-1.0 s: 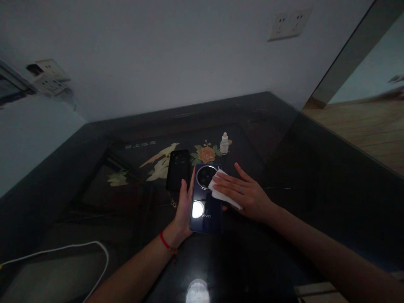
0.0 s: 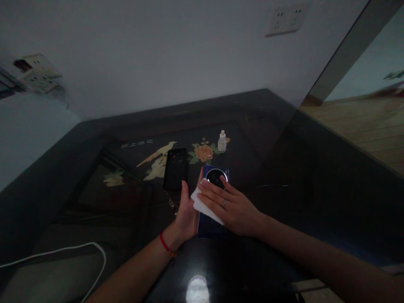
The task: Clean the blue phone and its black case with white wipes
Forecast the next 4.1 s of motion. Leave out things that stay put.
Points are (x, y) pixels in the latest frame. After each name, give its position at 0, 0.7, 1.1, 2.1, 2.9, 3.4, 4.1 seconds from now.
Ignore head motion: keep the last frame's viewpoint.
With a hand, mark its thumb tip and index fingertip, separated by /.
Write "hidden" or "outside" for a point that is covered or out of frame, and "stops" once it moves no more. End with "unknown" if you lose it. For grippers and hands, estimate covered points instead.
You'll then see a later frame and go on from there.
blue smartphone: (213, 200) (211, 196) (206, 194) (203, 192) (201, 190) (204, 193) (206, 194)
white wipe: (205, 203) (202, 205) (204, 247) (210, 223) (214, 236) (218, 206) (212, 209)
left hand: (187, 180)/(207, 174) (185, 180)/(201, 173) (180, 178)/(197, 170) (179, 177)/(197, 169) (177, 176)/(194, 168) (180, 178)/(195, 168) (182, 177)/(197, 169)
right hand: (214, 209)/(198, 197) (211, 213)/(195, 201) (216, 244)/(194, 235) (217, 228)/(204, 222) (226, 242)/(208, 233) (224, 214)/(212, 204) (219, 225)/(203, 214)

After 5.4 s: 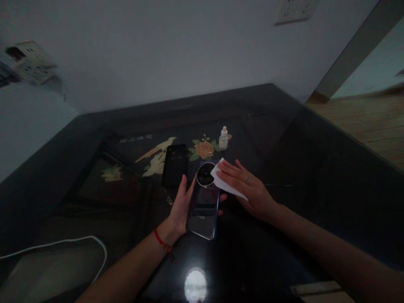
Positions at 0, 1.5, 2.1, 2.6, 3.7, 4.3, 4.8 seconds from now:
blue smartphone: (205, 200) (205, 202) (212, 205) (213, 211) (208, 195) (197, 190) (203, 202)
white wipe: (225, 180) (224, 188) (234, 176) (217, 179) (195, 245) (206, 220) (237, 170)
left hand: (187, 176)/(206, 170) (190, 177)/(207, 171) (191, 179)/(211, 174) (194, 180)/(219, 177) (183, 176)/(210, 173) (181, 174)/(213, 176) (188, 177)/(214, 184)
right hand: (233, 192)/(219, 175) (234, 203)/(217, 186) (243, 180)/(223, 169) (227, 183)/(207, 172) (198, 254)/(186, 248) (218, 236)/(206, 234) (244, 178)/(231, 158)

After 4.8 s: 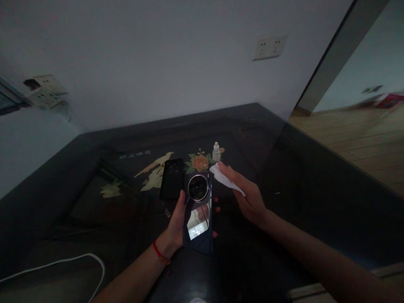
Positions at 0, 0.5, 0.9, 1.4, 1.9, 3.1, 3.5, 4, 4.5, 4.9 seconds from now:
blue smartphone: (199, 211) (190, 201) (193, 199) (202, 178) (201, 168) (212, 179) (211, 185) (205, 188) (202, 186) (201, 186)
white wipe: (225, 179) (207, 247) (230, 169) (228, 173) (232, 178) (236, 177) stops
black phone case with charm: (172, 179) (172, 179) (172, 179) (172, 179) (172, 179) (174, 180) (197, 192) (187, 180) (199, 188) (200, 188)
left hand: (185, 188)/(208, 194) (177, 187)/(199, 193) (185, 185)/(204, 184) (212, 181)/(194, 154) (210, 171)/(195, 149) (170, 173)/(170, 169) (196, 184)/(187, 173) (201, 188)/(181, 175) (203, 189)/(183, 176) (205, 189)/(184, 174)
right hand: (232, 187)/(219, 169) (223, 250)/(201, 241) (238, 176)/(224, 165) (235, 180)/(223, 171) (221, 185)/(220, 169) (223, 165)/(216, 155) (214, 168)/(214, 156) (207, 175)/(210, 157) (204, 180)/(208, 159) (203, 181)/(210, 162)

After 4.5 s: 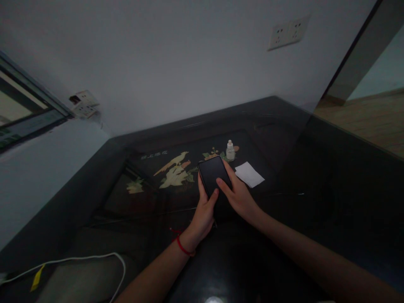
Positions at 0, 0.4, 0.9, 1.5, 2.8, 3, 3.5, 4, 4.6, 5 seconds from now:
blue smartphone: (217, 184) (215, 185) (197, 178) (198, 178) (221, 193) (222, 194) (228, 183) (209, 172) (211, 170) (213, 171)
black phone case with charm: (214, 186) (214, 186) (197, 180) (197, 180) (222, 194) (223, 195) (228, 185) (209, 174) (211, 171) (213, 172)
left hand: (218, 187)/(198, 174) (220, 187)/(199, 173) (197, 177)/(181, 167) (198, 176)/(184, 167) (219, 192)/(206, 172) (219, 191)/(209, 171) (220, 191)/(222, 191) (206, 177)/(208, 174) (209, 174)/(210, 174) (216, 190)/(210, 172)
right hand: (218, 178)/(222, 158) (218, 180)/(224, 161) (213, 195)/(210, 193) (210, 198)/(212, 199) (231, 163)/(223, 164) (230, 165)/(224, 164) (241, 155)/(235, 156) (218, 180)/(216, 167) (217, 174)/(217, 168) (218, 173)/(219, 168)

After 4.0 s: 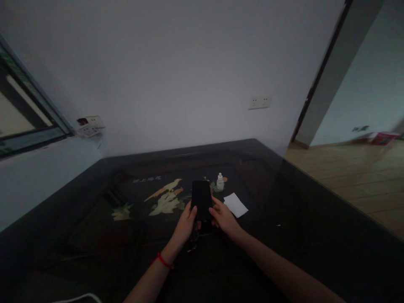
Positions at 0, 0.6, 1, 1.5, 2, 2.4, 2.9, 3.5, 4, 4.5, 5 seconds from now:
white wipe: (235, 205) (235, 205) (235, 205) (235, 205) (234, 203) (223, 203) stops
left hand: (199, 204)/(200, 202) (201, 202)/(201, 202) (207, 219)/(201, 200) (203, 219)/(197, 204) (203, 218)/(198, 207) (204, 217)/(198, 204) (205, 217)/(198, 205) (205, 218)/(199, 206) (206, 217)/(199, 205) (163, 190)/(163, 188) (153, 192)/(156, 192)
right hand: (208, 208)/(208, 196) (208, 202)/(207, 197) (209, 201)/(210, 197) (207, 202)/(209, 198) (240, 203)/(232, 196) (233, 211)/(226, 203) (228, 200)/(226, 193) (218, 186)/(219, 182) (222, 198)/(222, 195) (268, 178)/(268, 179) (267, 187)/(279, 195)

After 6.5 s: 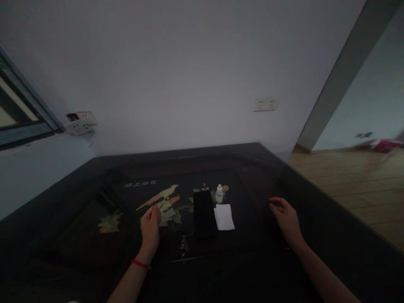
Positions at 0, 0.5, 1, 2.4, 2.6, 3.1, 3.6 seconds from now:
left hand: (156, 205)/(156, 218) (165, 203)/(164, 200) (164, 204)/(169, 210) (190, 206)/(187, 197) (191, 207)/(188, 197) (191, 209)/(189, 198) (192, 216)/(190, 199)
right hand: (270, 205)/(270, 202) (269, 207)/(265, 201) (250, 210)/(247, 205) (220, 218)/(214, 203) stops

